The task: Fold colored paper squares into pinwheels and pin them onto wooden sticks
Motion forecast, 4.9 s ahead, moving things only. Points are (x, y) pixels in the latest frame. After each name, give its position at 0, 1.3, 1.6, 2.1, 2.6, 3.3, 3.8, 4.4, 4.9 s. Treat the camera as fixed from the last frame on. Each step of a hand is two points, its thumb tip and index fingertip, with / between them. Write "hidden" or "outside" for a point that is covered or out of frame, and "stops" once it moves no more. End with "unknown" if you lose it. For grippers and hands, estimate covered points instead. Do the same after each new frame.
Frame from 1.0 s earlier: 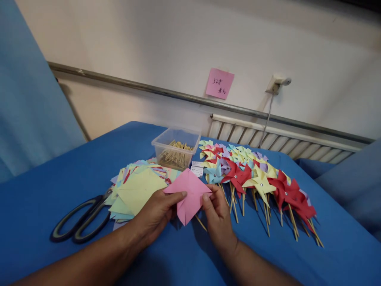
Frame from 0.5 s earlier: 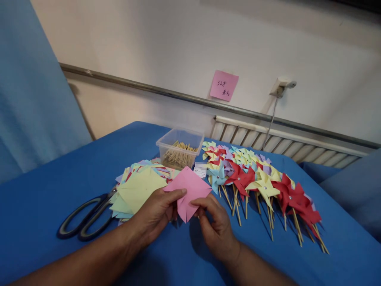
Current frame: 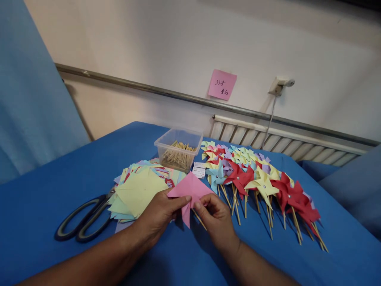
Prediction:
pink paper pinwheel: (190, 194) (191, 198) (190, 197) (195, 215) (200, 202) (198, 203) (189, 193) (191, 195) (194, 197)
left hand: (193, 196)/(193, 197) (195, 201)/(194, 202) (195, 201)/(193, 201) (195, 216)/(196, 215) (198, 203)/(195, 204) (199, 202)/(200, 198) (188, 191)/(190, 192) (192, 196)/(189, 197) (195, 198)/(193, 199)
right hand: (196, 205)/(198, 210) (195, 208)/(199, 214) (194, 207)/(197, 210) (195, 210)/(198, 197) (201, 196)/(205, 190) (201, 197)/(203, 192) (207, 203)/(212, 183) (196, 203)/(196, 209) (197, 204)/(200, 209)

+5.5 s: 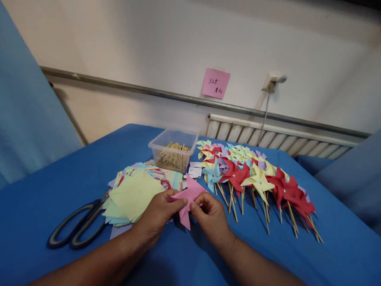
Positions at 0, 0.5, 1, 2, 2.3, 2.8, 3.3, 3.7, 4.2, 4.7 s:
pink paper pinwheel: (189, 199) (191, 210) (194, 201) (194, 198) (182, 193) (182, 193) (186, 197) stops
left hand: (190, 198)/(186, 201) (189, 208)/(186, 201) (194, 202)/(191, 194) (195, 197)/(196, 196) (181, 188)/(182, 195) (181, 190)/(181, 196) (188, 197)/(187, 201) (190, 202)/(189, 202) (191, 202)/(187, 204) (190, 203)/(187, 205)
right hand: (191, 205)/(194, 210) (196, 201)/(198, 193) (196, 197)/(202, 191) (200, 193)/(204, 187) (197, 203)/(200, 185) (190, 213)/(184, 211) unknown

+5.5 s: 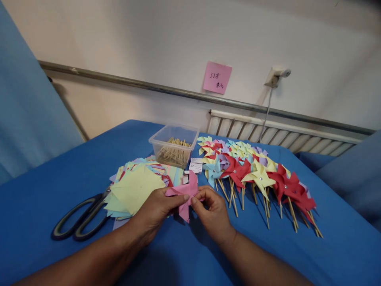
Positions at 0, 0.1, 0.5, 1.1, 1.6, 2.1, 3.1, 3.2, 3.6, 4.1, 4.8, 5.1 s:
pink paper pinwheel: (188, 193) (188, 193) (189, 196) (190, 198) (185, 190) (177, 180) (179, 183) stops
left hand: (191, 195)/(190, 197) (191, 196)/(190, 196) (190, 199)/(192, 197) (194, 203)/(191, 203) (187, 192)/(183, 191) (179, 181)/(176, 180) (181, 185)/(178, 183) (181, 185)/(178, 184) (181, 186)/(178, 185) (183, 187)/(179, 186) stops
right hand: (194, 200)/(194, 205) (193, 200)/(194, 205) (194, 198)/(198, 187) (191, 200)/(195, 191) (202, 189)/(204, 184) (197, 198)/(189, 195) (194, 197)/(191, 200) (195, 197)/(192, 199) (194, 198)/(192, 201) (201, 198)/(199, 201) (203, 200)/(201, 201) (205, 201)/(202, 202)

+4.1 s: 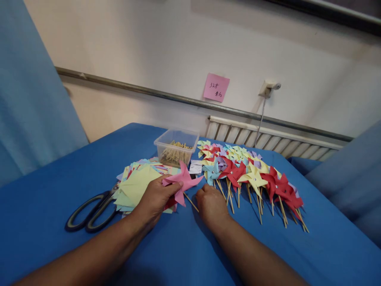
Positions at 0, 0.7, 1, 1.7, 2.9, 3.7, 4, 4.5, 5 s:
pink paper pinwheel: (183, 182) (184, 182) (185, 182) (185, 183) (191, 188) (190, 188) (191, 188) (194, 192) (195, 192)
left hand: (186, 183)/(182, 183) (186, 183)/(183, 185) (187, 184)/(182, 183) (187, 185)/(182, 185) (193, 192)/(192, 192) (193, 193)/(191, 194) (193, 194)/(193, 193) (194, 195)/(194, 194) (193, 197)/(195, 196)
right hand: (201, 196)/(199, 199) (203, 197)/(200, 199) (204, 198)/(202, 200) (202, 195)/(201, 197) (198, 195)/(195, 195) (197, 195)/(196, 196) (198, 195)/(196, 196) (197, 195)/(203, 181) (197, 196)/(196, 193)

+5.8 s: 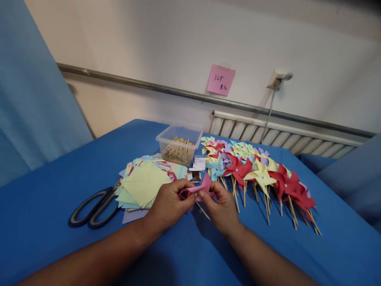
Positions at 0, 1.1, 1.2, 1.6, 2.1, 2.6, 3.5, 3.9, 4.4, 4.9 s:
pink paper pinwheel: (198, 190) (197, 186) (198, 186) (194, 190) (182, 174) (180, 173) (188, 182) (191, 185) stops
wooden stick: (201, 209) (201, 209) (201, 209) (201, 209) (201, 209) (196, 197) (205, 183) (198, 189) (198, 191) (196, 193)
left hand: (197, 194)/(198, 195) (197, 192)/(194, 178) (194, 187)/(190, 177) (196, 187)/(198, 192) (184, 176)/(184, 173) (183, 175)/(180, 173) (190, 184)/(183, 184) (195, 187)/(191, 184) (196, 187)/(191, 183) (194, 188)/(189, 186)
right hand: (199, 192)/(200, 192) (207, 193)/(204, 192) (209, 193)/(205, 191) (205, 195)/(198, 194) (205, 192)/(201, 182) (202, 197)/(197, 198) (207, 188)/(204, 192) (198, 190)/(198, 199) (198, 192)/(198, 200) (197, 194)/(198, 199)

